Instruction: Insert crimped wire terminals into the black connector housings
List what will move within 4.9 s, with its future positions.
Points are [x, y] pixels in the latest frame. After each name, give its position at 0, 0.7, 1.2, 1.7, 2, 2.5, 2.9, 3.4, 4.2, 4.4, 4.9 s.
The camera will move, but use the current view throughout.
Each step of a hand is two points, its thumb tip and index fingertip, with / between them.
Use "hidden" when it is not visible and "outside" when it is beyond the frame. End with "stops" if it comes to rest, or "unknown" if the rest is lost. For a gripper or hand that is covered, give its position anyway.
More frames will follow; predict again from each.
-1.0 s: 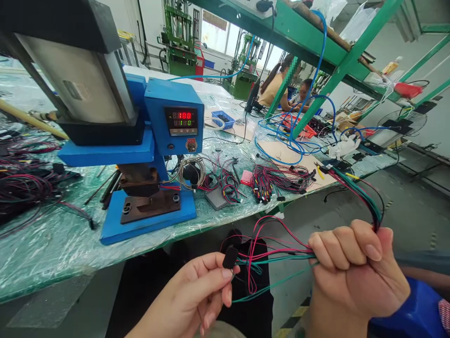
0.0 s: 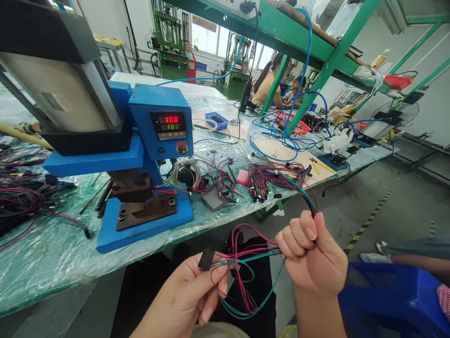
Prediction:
red, green and black wire harness: [266, 252] [289, 227] [296, 221] [300, 232] [284, 238] [248, 252] [241, 235] [236, 246] [217, 262] [225, 269] [231, 263]
left hand: [230, 262]/[228, 286] [214, 228]/[220, 223] [260, 257]/[261, 267] [248, 279]/[247, 291] [246, 239]/[244, 232] [231, 240]/[232, 234] [242, 244]/[240, 240] unknown
right hand: [316, 212]/[312, 242] [327, 193]/[339, 206] [337, 190]/[351, 201] [351, 199]/[360, 211] [334, 203]/[342, 217] [297, 217]/[287, 235] [250, 234]/[245, 239] [244, 245]/[243, 247] [273, 231]/[255, 244] [265, 234]/[253, 248] [267, 245]/[251, 258]

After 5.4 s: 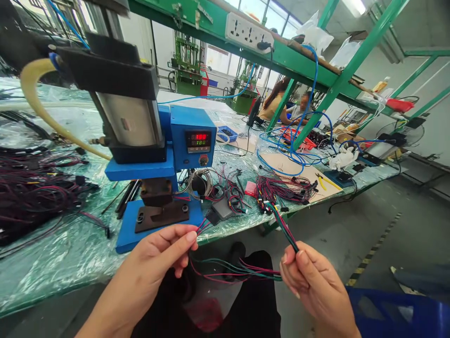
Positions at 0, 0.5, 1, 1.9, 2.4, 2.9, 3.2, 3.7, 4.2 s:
red, green and black wire harness: [250, 270] [272, 270] [301, 275] [381, 294] outside outside [310, 322] [269, 290] [256, 285]
left hand: [199, 231]/[198, 233] [192, 226]/[186, 224] [206, 239]/[198, 231] [258, 280]/[255, 260] [246, 291]/[246, 275] [251, 293]/[249, 277] [301, 335]/[296, 296] [255, 310]/[281, 273] [241, 271]/[236, 284]
right hand: [300, 251]/[285, 265] [350, 233]/[353, 250] [340, 226]/[353, 237] outside [372, 325]/outside [347, 303]/[351, 314] [332, 292]/[316, 288] [272, 292]/[265, 319] [268, 282]/[251, 305]

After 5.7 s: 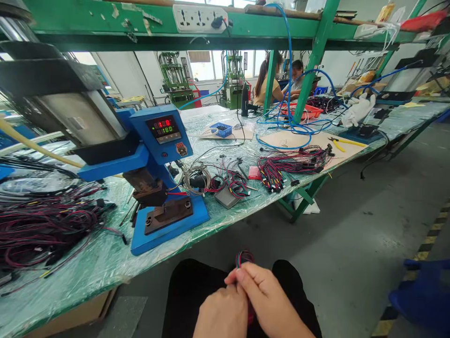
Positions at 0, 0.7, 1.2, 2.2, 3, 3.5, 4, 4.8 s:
red, green and black wire harness: [244, 265] [247, 291] [247, 311] [242, 291] [244, 287] [242, 288] [242, 287] [244, 291]
right hand: [240, 263]/[234, 284] [244, 283]/[251, 308] [244, 285]/[248, 330] [248, 292]/[239, 279] [256, 285]/[243, 284] [247, 287]/[248, 291] [243, 276]/[254, 289] [244, 278]/[249, 291]

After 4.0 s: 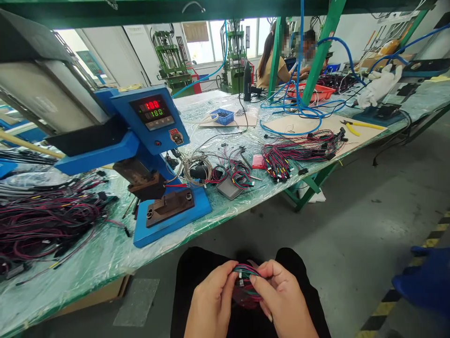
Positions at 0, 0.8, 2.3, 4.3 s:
red, green and black wire harness: [245, 280] [248, 284] [240, 283] [232, 297]
left hand: [235, 275]/[240, 267] [247, 288]/[248, 282] [231, 251]/[227, 266] [229, 272]/[233, 278]
right hand: [246, 270]/[257, 282] [248, 272]/[253, 283] [242, 282]/[252, 296] [278, 273]/[277, 272]

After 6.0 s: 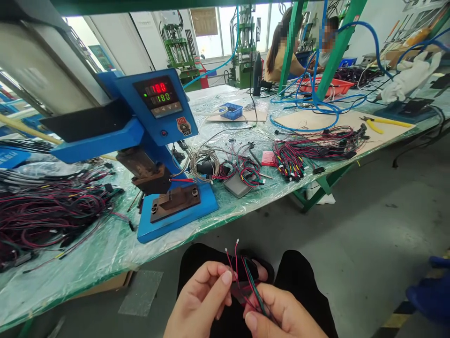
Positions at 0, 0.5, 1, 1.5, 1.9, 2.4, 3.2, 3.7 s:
red, green and black wire harness: [249, 291] [253, 288] [250, 288] [257, 280] [274, 295] [275, 292] [272, 308] [267, 308]
left hand: [230, 269]/[232, 278] [233, 270]/[234, 272] [225, 259]/[231, 252] [250, 270]/[249, 286] [239, 269]/[242, 272] [234, 259]/[235, 264] [248, 243]/[236, 237] [276, 267]/[269, 264]

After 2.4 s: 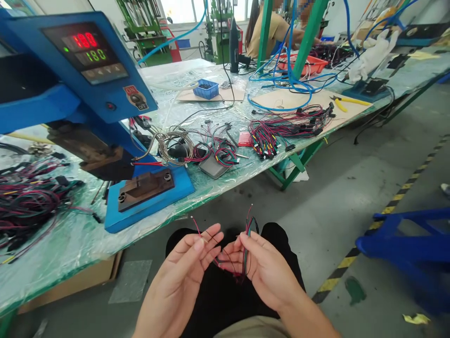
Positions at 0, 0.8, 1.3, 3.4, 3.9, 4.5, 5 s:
red, green and black wire harness: [243, 258] [240, 272] [235, 272] hidden [262, 267] [253, 258] [253, 261]
left hand: [204, 237]/[205, 241] [217, 220]/[208, 217] [242, 237]/[237, 236] unknown
right hand: [240, 231]/[236, 244] [238, 229]/[230, 242] [232, 237]/[228, 237] unknown

